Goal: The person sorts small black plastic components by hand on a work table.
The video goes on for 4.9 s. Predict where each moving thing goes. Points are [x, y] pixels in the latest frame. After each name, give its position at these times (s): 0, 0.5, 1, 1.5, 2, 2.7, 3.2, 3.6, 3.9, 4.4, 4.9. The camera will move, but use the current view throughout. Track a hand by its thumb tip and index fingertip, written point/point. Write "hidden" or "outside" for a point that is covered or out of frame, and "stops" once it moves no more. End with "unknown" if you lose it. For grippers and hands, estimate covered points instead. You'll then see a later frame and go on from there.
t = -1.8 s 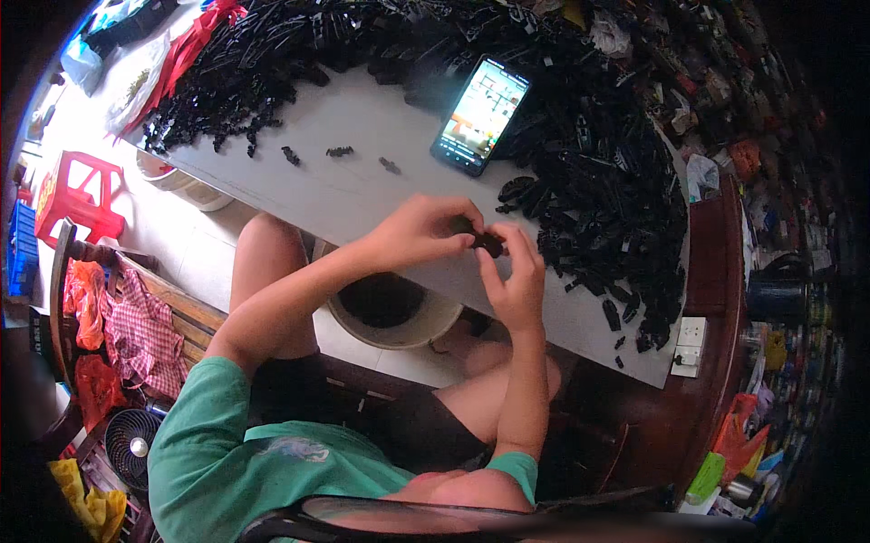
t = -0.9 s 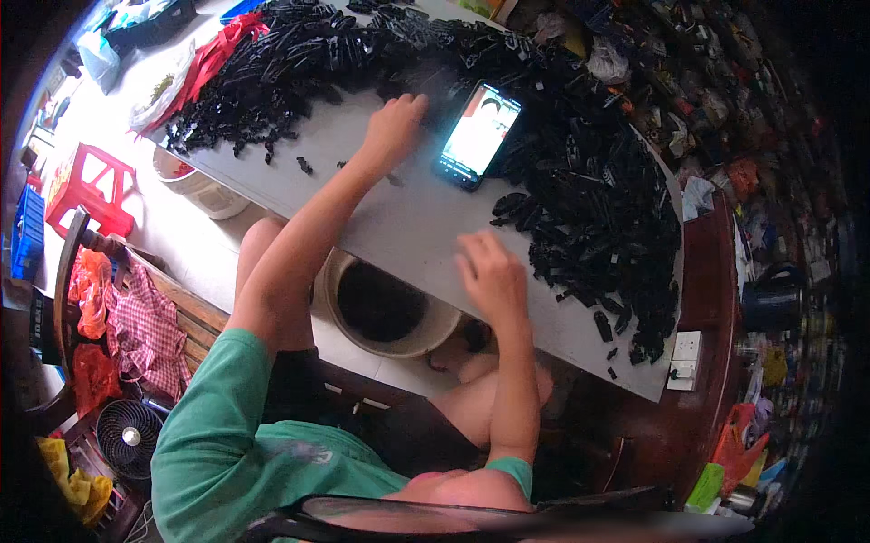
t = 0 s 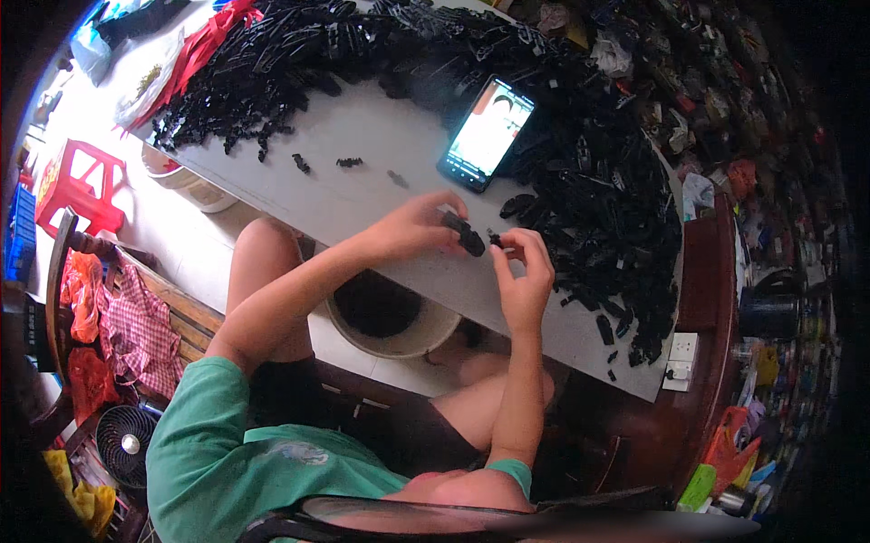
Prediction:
small black plastic insert: [496, 240] [475, 243] hidden hidden hidden hidden hidden hidden hidden hidden hidden
black plastic shell: hidden hidden hidden hidden hidden hidden hidden [463, 233] [462, 241] [468, 249] [467, 251]
small black plastic insert: hidden hidden hidden hidden hidden hidden [522, 249] [498, 243] hidden hidden hidden
left hand: [457, 235]/[464, 221] [462, 231]/[470, 235] [465, 240]/[470, 238] [469, 240]/[472, 240] [465, 250]/[471, 238] [437, 90]/[451, 68] [412, 92]/[415, 78] [456, 239]/[464, 229] [468, 254]/[475, 245] stops
right hand: [494, 249]/[502, 239] [479, 252]/[480, 242] [479, 256]/[483, 246] [480, 255]/[486, 240] [468, 256]/[463, 245] [438, 297]/[443, 277] [524, 258]/[529, 250] [501, 256]/[507, 251] [480, 260]/[479, 251] [471, 262]/[470, 248] [471, 260]/[480, 247]

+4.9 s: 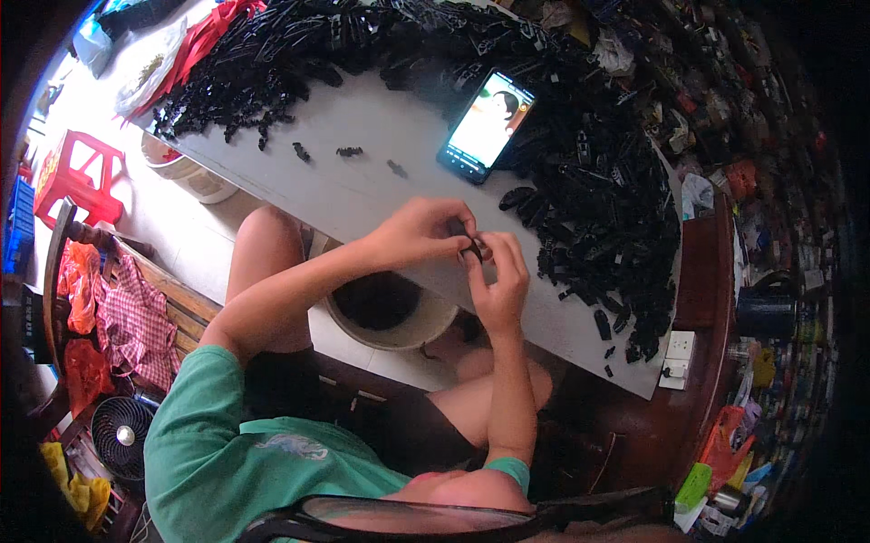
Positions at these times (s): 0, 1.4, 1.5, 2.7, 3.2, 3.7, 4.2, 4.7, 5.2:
black plastic shell: hidden hidden hidden hidden [469, 241] [469, 247] [469, 244] [466, 238] [422, 289]
small black plastic insert: hidden hidden hidden hidden [531, 242] [485, 235] hidden hidden hidden
left hand: [466, 246]/[468, 236] [464, 245]/[465, 236] [464, 246]/[466, 237] [408, 111]/[417, 99] [458, 239]/[473, 231] [462, 240]/[474, 237] [472, 231]/[477, 235] [469, 247]/[474, 237] [420, 171]/[424, 159]
right hand: [469, 252]/[478, 238] [469, 254]/[466, 237] [469, 254]/[465, 237] [532, 262]/[539, 255] [527, 250]/[537, 234] [492, 247]/[498, 234] [482, 251]/[481, 238] [473, 253]/[470, 240] [428, 301]/[433, 276]

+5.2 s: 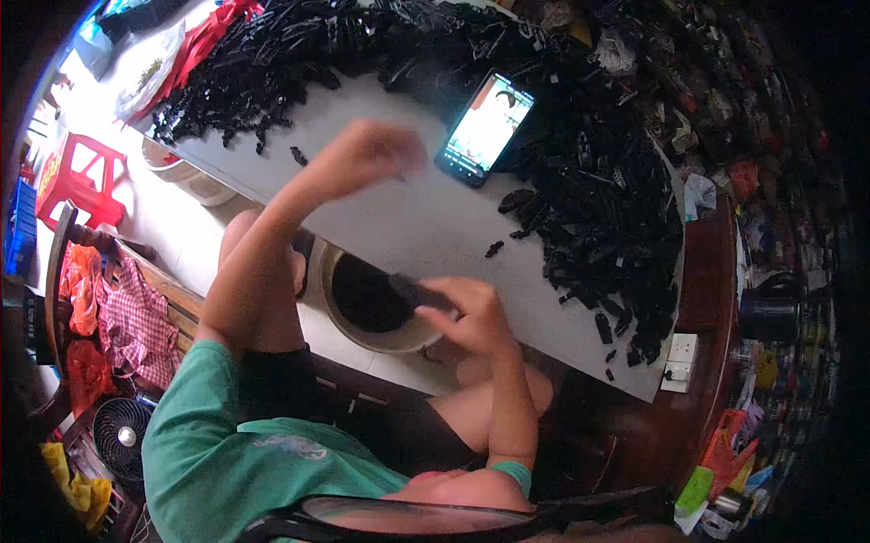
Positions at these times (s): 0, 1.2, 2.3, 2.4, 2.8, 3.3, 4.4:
black plastic shell: hidden [464, 227] [458, 244] [458, 245] [461, 236] [459, 245] [438, 286]
left hand: [416, 174]/[420, 162] [449, 224]/[456, 205] [459, 243]/[465, 236] [459, 238]/[465, 235] [458, 238]/[461, 231] [459, 247]/[464, 238] [432, 310]/[447, 290]
right hand: [425, 305]/[430, 280] [483, 247]/[492, 244] [474, 254]/[474, 246] [473, 256]/[473, 246] [471, 251]/[480, 238] [471, 250]/[462, 235] [474, 179]/[488, 149]

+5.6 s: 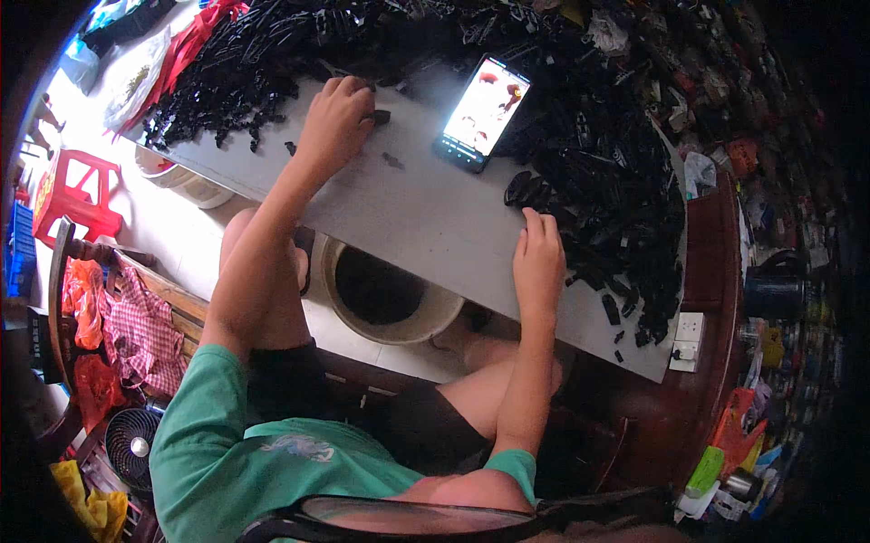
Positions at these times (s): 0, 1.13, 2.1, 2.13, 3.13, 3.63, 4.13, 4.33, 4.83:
black plastic shell: [372, 118] [468, 220] [466, 227] [466, 228] [457, 243] [462, 225] [467, 232] [464, 230] [463, 223]
left hand: [367, 115]/[370, 98] [470, 233]/[472, 218] [469, 237]/[474, 226] [468, 238]/[473, 227] [461, 252]/[465, 238] [468, 225]/[473, 228] stops
right hand: [526, 232]/[530, 212] [493, 242]/[490, 228] [476, 241]/[478, 238] stops

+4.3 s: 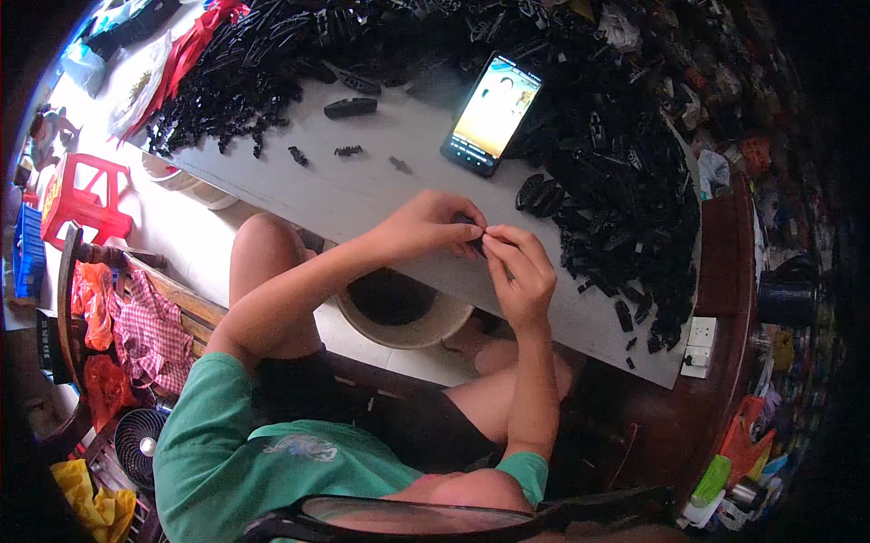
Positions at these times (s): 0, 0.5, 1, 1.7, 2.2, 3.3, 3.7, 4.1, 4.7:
black plastic shell: [351, 107] [351, 107] [351, 107] [400, 140] [480, 237] [472, 233] [484, 240] [412, 294] hidden
black plastic shell: [360, 84] [360, 84] [360, 84] [360, 84] [360, 84] [360, 84] [360, 84] [363, 85] [473, 196]
left hand: [478, 232]/[484, 233] [479, 232]/[485, 230] [471, 244]/[480, 234] [402, 152]/[400, 131] [468, 250]/[484, 228] [482, 241]/[488, 239] [482, 248]/[491, 238] [346, 101]/[362, 70] [458, 201]/[467, 181]
right hand: [489, 248]/[489, 239] [490, 248]/[490, 241] [477, 260]/[472, 241] [553, 254]/[563, 249] [553, 251]/[557, 243] [495, 258]/[496, 247] [486, 262]/[483, 250] [420, 309]/[425, 283] [567, 267]/[570, 258]

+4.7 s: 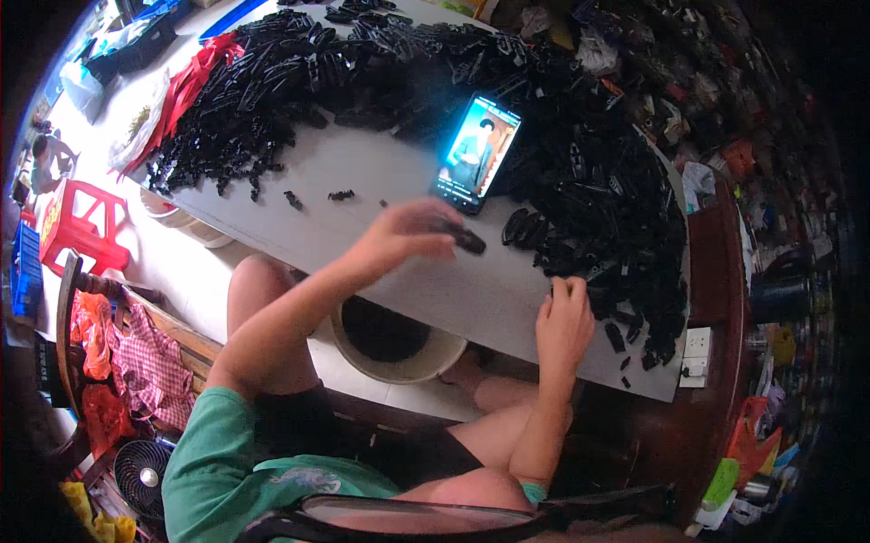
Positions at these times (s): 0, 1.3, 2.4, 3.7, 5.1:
black plastic shell: [459, 236] [473, 273] hidden hidden hidden
left hand: [446, 241]/[454, 221] [477, 276]/[482, 273] [339, 140]/[344, 124] [459, 297]/[471, 278] [483, 293]/[494, 293]
right hand: [556, 296]/[558, 287] [492, 292]/[494, 274] [545, 285]/[556, 275] [556, 301]/[565, 296] [523, 309]/[526, 284]

